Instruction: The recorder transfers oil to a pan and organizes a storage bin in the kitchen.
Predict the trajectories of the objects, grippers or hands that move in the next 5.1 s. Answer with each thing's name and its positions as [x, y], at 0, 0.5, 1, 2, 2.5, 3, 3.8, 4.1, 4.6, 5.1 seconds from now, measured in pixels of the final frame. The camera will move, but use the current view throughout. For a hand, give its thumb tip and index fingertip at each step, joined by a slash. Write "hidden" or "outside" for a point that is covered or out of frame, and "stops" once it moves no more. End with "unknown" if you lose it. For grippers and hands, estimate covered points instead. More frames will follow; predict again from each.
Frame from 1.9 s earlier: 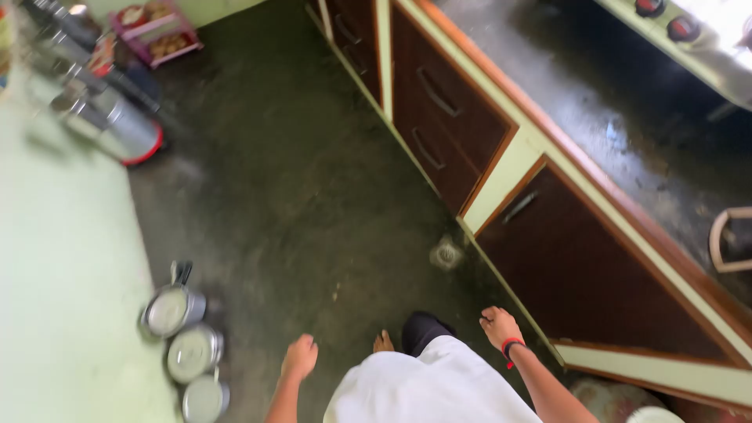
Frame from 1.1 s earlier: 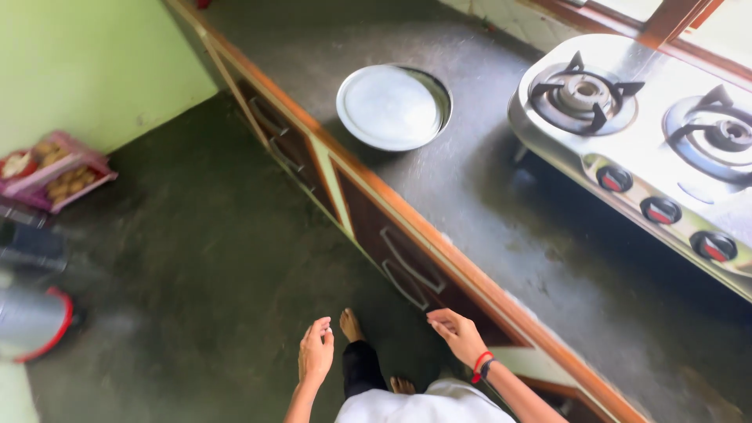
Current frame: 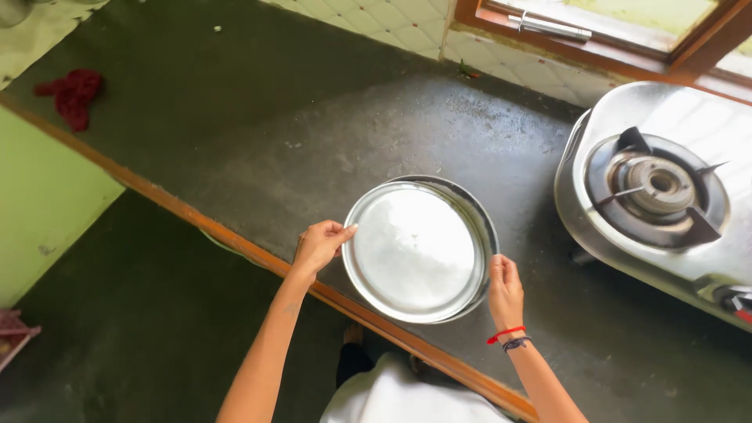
flat round steel plate: [412, 250] [359, 130] [352, 103] [357, 115] stops
metal wok with dark rim: [424, 249] [424, 246] [398, 208] [399, 198] stops
steel gas lighter: [552, 26] [552, 26] [552, 26] [541, 30] [504, 86] [580, 252] outside outside [741, 235] [751, 235]
black and red stove knob: [740, 303] [740, 303] [740, 303] [740, 303] [740, 303] [740, 303] [735, 281] [731, 286] [729, 278] [732, 279]
left hand: [355, 225]/[347, 235] [300, 116]/[298, 115] [331, 122]/[336, 117] [343, 133]/[354, 126] [392, 118]/[396, 109] [516, 223]/[520, 213] [705, 280]/[697, 276] [688, 290]/[687, 280] [694, 305]/[687, 293] [711, 320]/[698, 303]
right hand: [494, 257]/[491, 256] [501, 258]/[490, 267] [476, 196]/[483, 199] [499, 39]/[516, 30] [502, 97]/[509, 85] [596, 249]/[573, 242] outside outside [741, 263]/[720, 236] [749, 251]/[725, 231]

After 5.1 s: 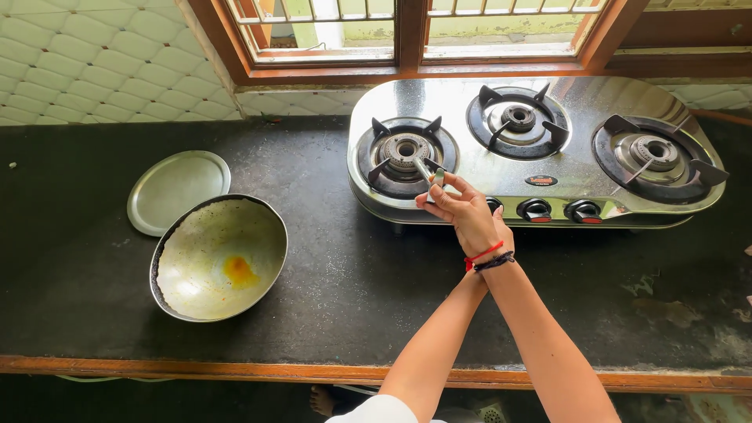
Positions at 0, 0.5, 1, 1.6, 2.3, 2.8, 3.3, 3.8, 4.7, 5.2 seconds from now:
metal wok with dark rim: [219, 257] [219, 257] [219, 257] [215, 261] [277, 201] [402, 133] [411, 134] [382, 130] stops
steel gas lighter: [428, 177] [430, 177] [370, 271] [287, 220] [273, 198] [261, 179] [261, 179] [261, 179] [292, 186] [279, 161]
black and red stove knob: [492, 207] [491, 215] [491, 215] [491, 215] [491, 215] [491, 215] [491, 215] [491, 215] [488, 215] [454, 211]
left hand: [500, 243]/[489, 235] [509, 262]/[499, 253] [274, 329]/[279, 334] [155, 274]/[178, 278] [199, 195]/[229, 199] [324, 115]/[331, 126] [337, 107]/[345, 112] [297, 109]/[286, 108] [290, 230]/[293, 214] [272, 198]/[271, 180]
right hand: [435, 189]/[428, 180] [441, 183]/[436, 175] [386, 314]/[381, 282] [288, 249]/[290, 229] [350, 220]/[347, 206] [488, 150]/[483, 159] [493, 152]/[496, 165] [506, 187]/[503, 184] [511, 217]/[512, 224] [434, 241]/[429, 245]

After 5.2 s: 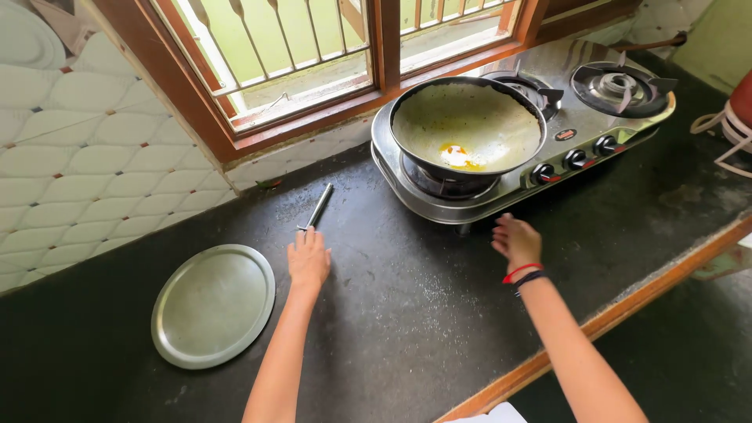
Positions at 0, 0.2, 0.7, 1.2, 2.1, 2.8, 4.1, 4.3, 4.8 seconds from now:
left hand: [328, 251]/[317, 233] [346, 256]/[343, 237] [340, 317]/[343, 297] outside outside outside outside outside outside
right hand: [509, 214]/[502, 221] [459, 240]/[459, 247] [363, 314]/[348, 295] [237, 422]/[219, 411] outside outside outside outside outside

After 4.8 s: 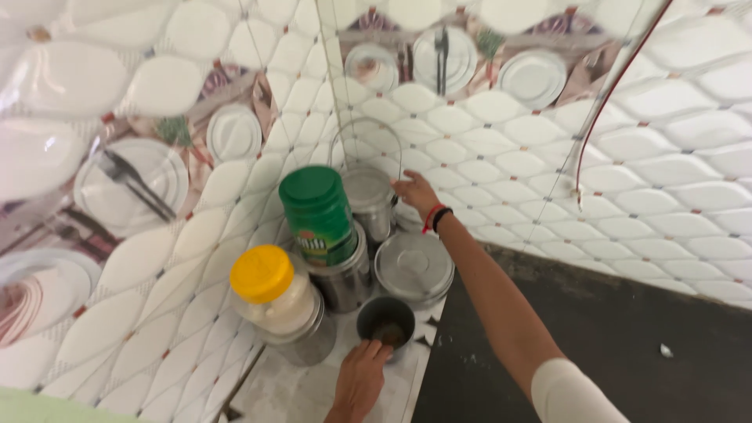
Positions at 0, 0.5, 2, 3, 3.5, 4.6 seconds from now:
steel oil can with wire handle: [369, 206] [377, 206] [515, 270] hidden hidden outside
small round steel can lid: [365, 187] [369, 189] [549, 241] hidden hidden hidden
left hand: [382, 362]/[388, 352] [407, 266]/[397, 242] [467, 230]/[442, 221] outside outside outside
right hand: [392, 180]/[406, 172] [397, 177]/[414, 170] [579, 140]/[600, 184] unknown

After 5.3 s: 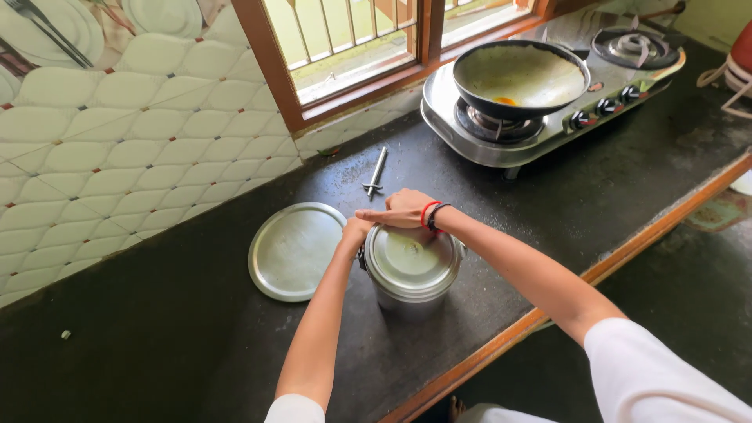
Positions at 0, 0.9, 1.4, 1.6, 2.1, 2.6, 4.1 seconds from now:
steel oil can with wire handle: [411, 269] [415, 260] [427, 255] [424, 255] [426, 254] [442, 244] [459, 203]
small round steel can lid: [411, 255] [485, 272] [506, 255] [514, 255] stops
small steel ladle: hidden [394, 302] [394, 302] [394, 302] [375, 287] [448, 275] [575, 166]
left hand: [381, 219]/[373, 231] [363, 243]/[361, 234] [358, 250]/[361, 254] [379, 262]/[367, 238] [425, 308]/[374, 239] [469, 283]/[400, 251] [503, 230]/[418, 232]
right hand: [362, 216]/[400, 224] [486, 247]/[516, 271] [471, 273]/[488, 279] [472, 266]/[488, 272] [424, 293]/[454, 287] [478, 258]/[480, 255] [499, 180]/[496, 170]

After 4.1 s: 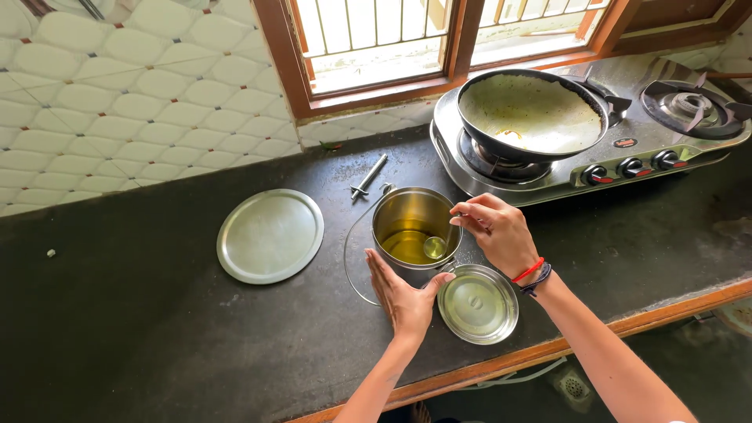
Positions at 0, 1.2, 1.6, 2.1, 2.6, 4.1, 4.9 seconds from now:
small steel ladle: [442, 241] [436, 220] [440, 199] [507, 112] [565, 58] [455, 207] [438, 197]
left hand: [451, 275]/[366, 252] [460, 262]/[373, 238] [460, 263]/[376, 239] [459, 263]/[376, 238] [459, 263]/[375, 239] [460, 254]/[379, 233] [463, 252]/[380, 234]
right hand: [453, 222]/[455, 210] [462, 178]/[464, 167] [467, 174]/[467, 163] [564, 70]/[552, 69] [632, 48]/[627, 55] [439, 217]/[438, 207] [448, 192]/[445, 182]

